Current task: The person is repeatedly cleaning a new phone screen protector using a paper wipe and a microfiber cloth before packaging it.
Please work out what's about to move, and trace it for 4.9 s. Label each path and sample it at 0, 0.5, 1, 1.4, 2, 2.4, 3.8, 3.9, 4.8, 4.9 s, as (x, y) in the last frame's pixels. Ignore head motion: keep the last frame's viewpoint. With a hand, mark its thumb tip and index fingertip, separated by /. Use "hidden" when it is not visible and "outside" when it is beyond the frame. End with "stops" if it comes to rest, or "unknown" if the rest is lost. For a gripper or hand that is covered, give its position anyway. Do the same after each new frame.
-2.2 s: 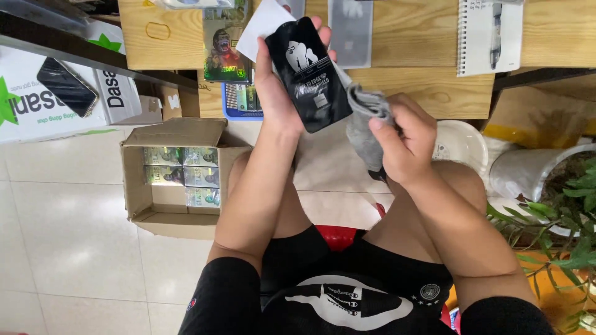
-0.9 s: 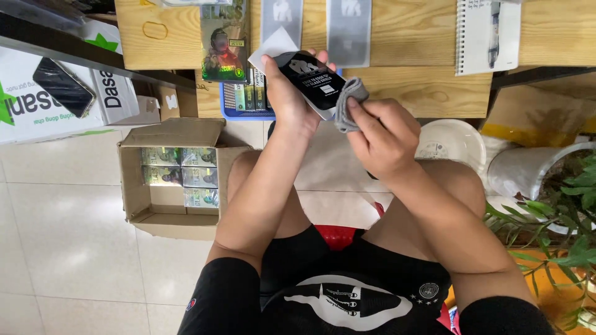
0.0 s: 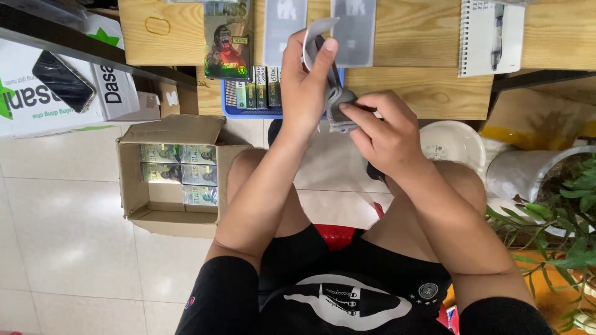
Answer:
black glass screen protector: (330, 70) (361, 112) (376, 94) (372, 96) (344, 108) (330, 72) (360, 98) (356, 95) (353, 96) (358, 99)
white paper sleeve: (315, 39) (363, 58) (373, 69) (367, 42) (342, 31) (300, 18) (345, 35) (338, 32) (339, 33) (346, 36)
gray microfiber cloth: (340, 108) (373, 86) (402, 76) (433, 54) (374, 72) (339, 115) (411, 70) (401, 72) (404, 65) (408, 58)
left hand: (328, 42)/(323, 33) (356, 68)/(364, 45) (387, 91)/(387, 51) (367, 76)/(386, 65) (335, 67)/(366, 62) (297, 46)/(356, 33) (342, 68)/(375, 56) (337, 64)/(371, 52) (333, 63)/(366, 50) (345, 68)/(373, 52)
right hand: (360, 113)/(343, 106) (384, 92)/(377, 81) (411, 69)/(408, 71) (443, 58)/(443, 44) (354, 96)/(343, 80) (322, 149)/(309, 131) (407, 57)/(428, 61) (395, 63)/(418, 65) (401, 58)/(418, 61) (407, 52)/(423, 53)

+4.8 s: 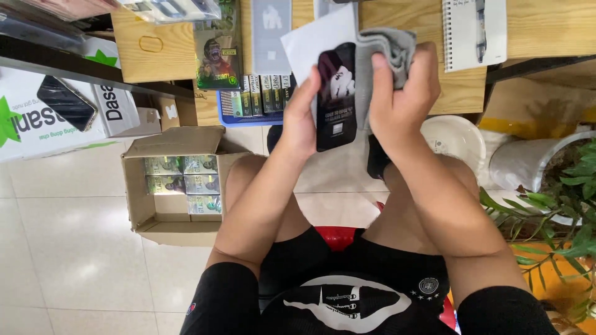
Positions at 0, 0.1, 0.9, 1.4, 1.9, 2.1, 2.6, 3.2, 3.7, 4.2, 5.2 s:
black glass screen protector: (336, 98) (341, 101) (330, 93) (303, 82) (312, 97) (319, 100) (334, 100) (349, 118) (335, 101) (314, 92) (343, 107)
white paper sleeve: (317, 39) (324, 42) (303, 43) (259, 33) (273, 43) (282, 42) (303, 44) (321, 60) (294, 58) (264, 56) (323, 60)
gray microfiber cloth: (382, 65) (384, 58) (317, 120) (301, 161) (391, 91) (385, 87) (418, 64) (356, 88) (319, 139) (310, 175) (380, 76)
left hand: (313, 68)/(345, 53) (325, 72)/(352, 55) (306, 72)/(354, 57) (264, 55)/(318, 29) (266, 64)/(338, 46) (274, 70)/(345, 55) (296, 69)/(357, 55) (327, 82)/(359, 78) (301, 75)/(369, 71) (274, 59)/(332, 41) (326, 76)/(360, 63)
right hand: (378, 58)/(395, 60) (382, 52)/(399, 52) (327, 106)/(327, 105) (304, 147)/(325, 153) (394, 88)/(404, 87) (384, 75)/(392, 83) (425, 56)/(430, 56) (367, 83)/(364, 76) (330, 134)/(313, 132) (316, 172)/(309, 168) (368, 64)/(396, 56)

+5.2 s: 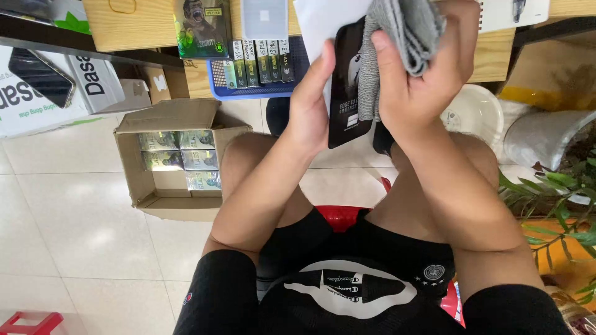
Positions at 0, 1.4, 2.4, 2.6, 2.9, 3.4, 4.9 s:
black glass screen protector: (348, 84) (342, 89) (341, 78) (342, 70) (346, 74) (301, 59) (305, 46)
white paper sleeve: (324, 23) (316, 25) (297, 13) (297, 19) (312, 19) (238, 18) (254, 14)
gray microfiber cloth: (396, 45) (375, 64) (421, 28) (427, 34) (345, 68) (318, 146) (404, 14)
left hand: (328, 45)/(371, 28) (322, 49)/(364, 33) (296, 36)/(372, 19) (308, 32)/(368, 10) (322, 38)/(356, 21) (253, 22)/outside (254, 4)/outside
right hand: (381, 29)/(418, 17) (372, 39)/(388, 49) outside outside/(464, 3) (347, 54)/(345, 40) (312, 158)/(291, 157) outside

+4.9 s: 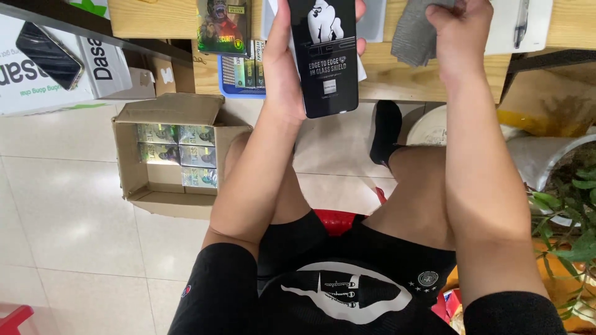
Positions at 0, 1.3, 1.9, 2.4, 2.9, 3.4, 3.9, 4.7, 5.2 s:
black glass screen protector: (325, 48) (431, 40) (430, 49) (416, 37) (416, 42) (381, 37) (371, 39) (365, 36) (366, 33)
white paper sleeve: (281, 14) (334, 8) (361, 12) (356, 7) outside (318, 2) (305, 3) stops
gray microfiber cloth: (417, 30) hidden outside stops
left hand: (283, 4)/outside (323, 5)/(336, 20) (355, 18)/(358, 46) (357, 19)/(365, 44) (344, 15)/(355, 36) (352, 33)/(337, 59) (343, 39)/(328, 59) (336, 33)/(323, 63) (339, 40)/(326, 62)
right hand: (428, 8)/(440, 6) (474, 53)/(423, 17) (472, 70)/(423, 31) (465, 47)/(414, 3) (462, 58)/(406, 20) (420, 50)/(363, 24) (410, 49)/(358, 21) (408, 40)/(355, 23) (411, 33)/(357, 23)

